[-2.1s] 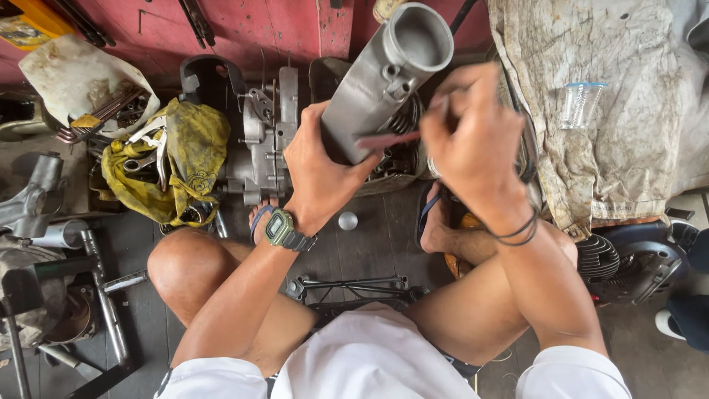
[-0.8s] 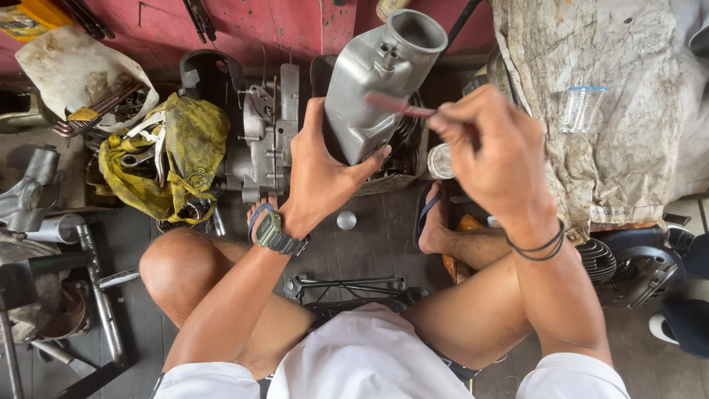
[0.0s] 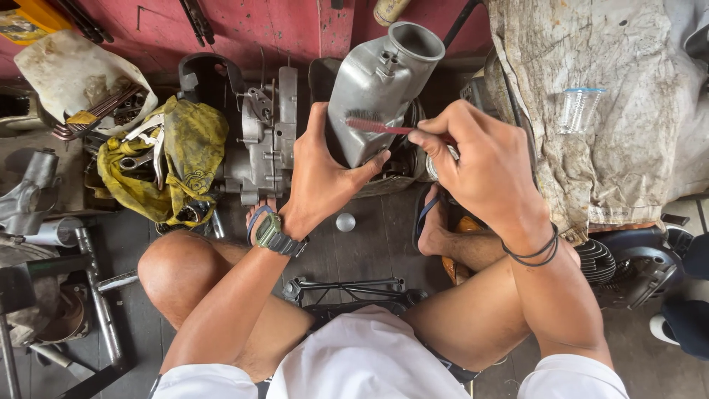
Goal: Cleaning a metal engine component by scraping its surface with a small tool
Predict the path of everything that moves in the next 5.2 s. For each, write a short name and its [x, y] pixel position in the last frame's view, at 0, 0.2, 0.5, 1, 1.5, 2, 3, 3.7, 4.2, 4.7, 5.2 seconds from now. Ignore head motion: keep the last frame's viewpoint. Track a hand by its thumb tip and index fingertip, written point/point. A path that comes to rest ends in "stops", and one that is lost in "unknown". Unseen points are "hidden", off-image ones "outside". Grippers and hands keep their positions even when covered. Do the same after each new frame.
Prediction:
silver metal engine housing: [379, 94] [381, 92] [378, 91] [381, 95] [384, 96] [382, 94] [385, 99] [381, 96] [387, 100] [391, 109] [400, 114]
red toothbrush: [405, 131] [410, 130] [407, 130] [408, 137] [432, 125] [423, 129] [452, 115] [444, 119] [437, 125] [437, 132] [429, 143]
left hand: [387, 154]/[343, 120] [388, 153]/[346, 119] [386, 152]/[343, 120] [389, 157]/[346, 123] [391, 160]/[348, 120] [393, 161]/[347, 122] [397, 169]/[349, 122] [394, 167]/[346, 124] [398, 170]/[353, 120] [396, 174]/[347, 131] [393, 176]/[350, 134]
right hand: [417, 132]/[431, 132] [417, 133]/[435, 132] [420, 132]/[434, 131] [415, 136]/[434, 136] [436, 120]/[456, 121] [426, 129]/[440, 119] [456, 112]/[485, 90] [449, 115]/[476, 95] [441, 134]/[474, 108] [445, 133]/[468, 111] [441, 143]/[458, 94]

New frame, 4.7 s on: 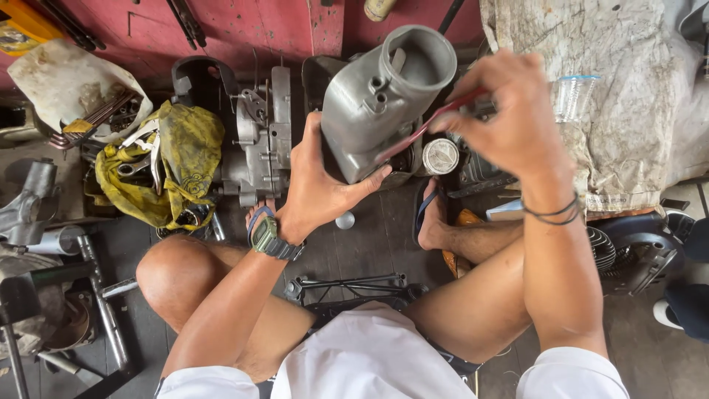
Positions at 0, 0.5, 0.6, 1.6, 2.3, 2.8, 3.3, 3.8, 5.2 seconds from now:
silver metal engine housing: [379, 104] [388, 109] [384, 105] [390, 115] [387, 110] [382, 103] [364, 95] [363, 95] [349, 93]
red toothbrush: [427, 125] [419, 137] [426, 126] [429, 131] [423, 138] [426, 129] [434, 120] [412, 138] [400, 128]
left hand: [387, 170]/[336, 128] [384, 172]/[340, 131] [383, 169]/[337, 130] [383, 165]/[343, 130] [378, 173]/[336, 128] [388, 165]/[336, 132] [382, 159]/[326, 130] [387, 162]/[330, 127] [376, 148]/[335, 111]
right hand: [433, 127]/[457, 104] [430, 137]/[446, 86] [432, 130]/[459, 96] [437, 127]/[473, 102] [424, 147]/[440, 104] [428, 137]/[464, 108] [439, 128]/[471, 98] [416, 152]/[438, 119] [397, 140]/[434, 113]

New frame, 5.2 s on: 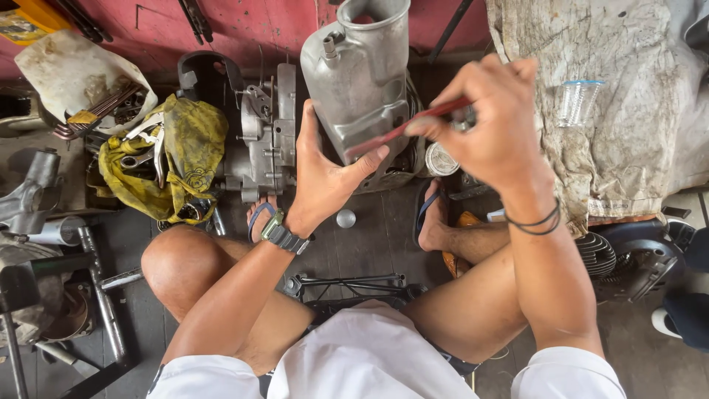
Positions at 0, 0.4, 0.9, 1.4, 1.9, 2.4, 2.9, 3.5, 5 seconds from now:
silver metal engine housing: [359, 89] [358, 90] [355, 87] [355, 89] [356, 86] [362, 87] [366, 90] [369, 91] [372, 95]
red toothbrush: [408, 125] [405, 124] [397, 125] [407, 118] [409, 114] [407, 127] [430, 115] [428, 117] [417, 130]
left hand: [384, 144]/[344, 106] [383, 140]/[345, 105] [382, 140]/[344, 107] [381, 138]/[342, 101] [382, 136]/[343, 99] [386, 139]/[351, 105] [388, 138]/[354, 100] [394, 147]/[353, 96] [395, 153]/[360, 105]
right hand: [404, 137]/[442, 112] [402, 132]/[437, 112] [394, 137]/[430, 116] [404, 123]/[446, 108] [407, 120]/[448, 105] [405, 138]/[438, 117] [430, 121]/[457, 107] [418, 121]/[452, 101] [410, 134]/[446, 109]

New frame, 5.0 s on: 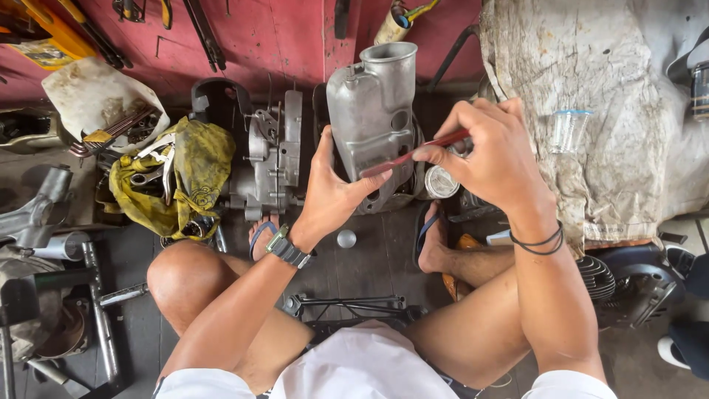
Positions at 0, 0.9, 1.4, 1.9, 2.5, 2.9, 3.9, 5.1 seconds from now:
red toothbrush: [414, 154] [411, 152] [404, 158] [401, 158] [412, 151] [433, 140] [434, 143] [434, 148]
right hand: [408, 158]/[441, 136] [410, 161]/[440, 142] [403, 165]/[435, 148] [398, 162]/[431, 145] [415, 160]/[442, 143] [425, 159]/[454, 135] stops

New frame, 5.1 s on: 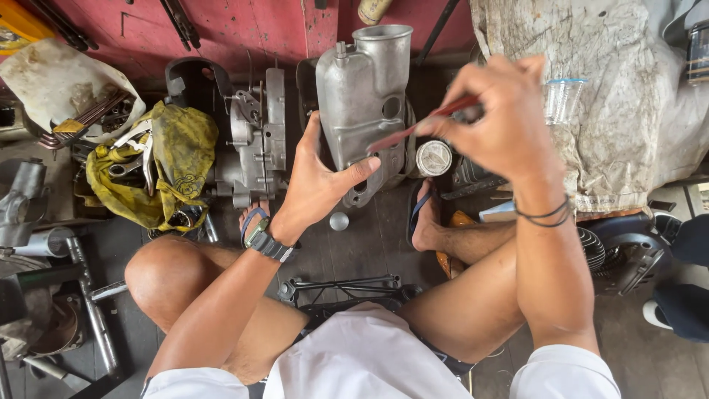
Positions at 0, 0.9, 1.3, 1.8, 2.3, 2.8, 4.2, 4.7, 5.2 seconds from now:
silver metal engine housing: [363, 111] [362, 121] [365, 117] [372, 121] [369, 126] [376, 128] [381, 136] [374, 136] [378, 140]
red toothbrush: [423, 124] [423, 135] [418, 142] [426, 137] [397, 167] [425, 136] [403, 156] [384, 179] [406, 154]
left hand: [377, 157]/[352, 120] [313, 120]/[337, 157] [318, 114]/[351, 145] [325, 117]/[348, 152] [327, 118]/[347, 157] [333, 121]/[361, 153] [349, 130]/[363, 159] [353, 131]/[349, 162] [358, 134]/[351, 165]
right hand: [420, 134]/[448, 112] [431, 88]/[462, 111] [426, 95]/[454, 120] [428, 95]/[466, 111] [390, 123]/[426, 141] [431, 87]/[468, 107] [402, 111]/[431, 129] [374, 135]/[411, 149] [407, 100]/[446, 127]

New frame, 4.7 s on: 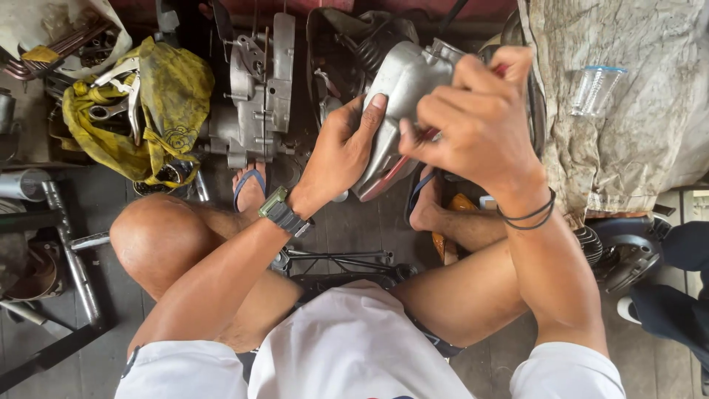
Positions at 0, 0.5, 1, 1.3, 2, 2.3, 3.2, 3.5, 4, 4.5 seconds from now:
red toothbrush: [408, 158] [436, 133] [392, 172] [391, 171] [396, 166] [401, 160] [412, 150] [408, 151] [402, 165] [421, 143]
right hand: [404, 108]/[443, 128] [448, 71]/[487, 108] [388, 123]/[425, 136] [389, 116]/[429, 139] [395, 116]/[429, 134] [403, 112]/[432, 129] [414, 103]/[442, 121] [409, 104]/[438, 121] [402, 115]/[432, 135] [432, 93]/[460, 119]

